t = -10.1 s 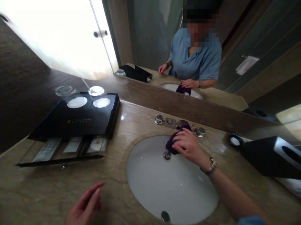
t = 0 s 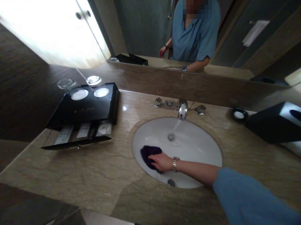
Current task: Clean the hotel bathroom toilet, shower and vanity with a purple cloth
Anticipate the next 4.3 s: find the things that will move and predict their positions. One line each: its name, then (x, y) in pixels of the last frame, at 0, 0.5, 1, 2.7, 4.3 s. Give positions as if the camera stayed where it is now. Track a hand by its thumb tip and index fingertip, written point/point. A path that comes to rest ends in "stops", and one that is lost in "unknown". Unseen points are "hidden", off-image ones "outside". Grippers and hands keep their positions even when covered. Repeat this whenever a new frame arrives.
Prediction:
purple cloth: (150, 156) (173, 136) (156, 135) (166, 141) (196, 134)
right hand: (154, 164)/(151, 159) (178, 127)/(176, 128) (149, 143)/(152, 137) (167, 132)/(165, 130) (232, 135)/(238, 127)

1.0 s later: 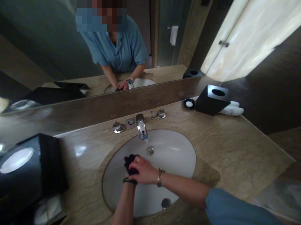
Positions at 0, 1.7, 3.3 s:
purple cloth: (132, 164) (144, 164) (163, 146)
left hand: (135, 157)/(140, 157) (141, 153)/(148, 156) (135, 159)/(136, 155)
right hand: (126, 179)/(128, 169) (141, 154)/(139, 153) (186, 136)/(188, 126)

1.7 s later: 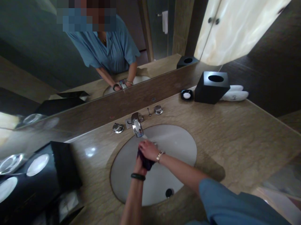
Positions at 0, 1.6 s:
purple cloth: (146, 159) (159, 141)
left hand: (142, 150)/(149, 151) (136, 155)/(136, 152)
right hand: (142, 150)/(140, 149) (178, 129)/(180, 119)

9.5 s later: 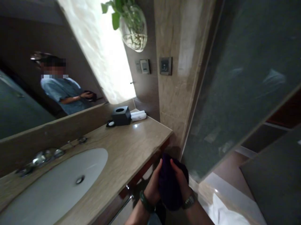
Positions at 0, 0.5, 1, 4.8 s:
purple cloth: (171, 181) (118, 155) hidden outside
left hand: (167, 161)/(175, 166) (117, 150)/(117, 148) (109, 129)/(103, 123) outside

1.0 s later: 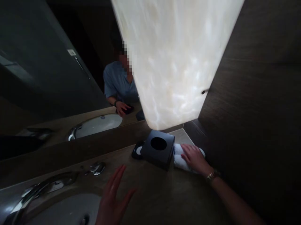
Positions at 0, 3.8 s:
right hand: (183, 154)/(181, 147) outside

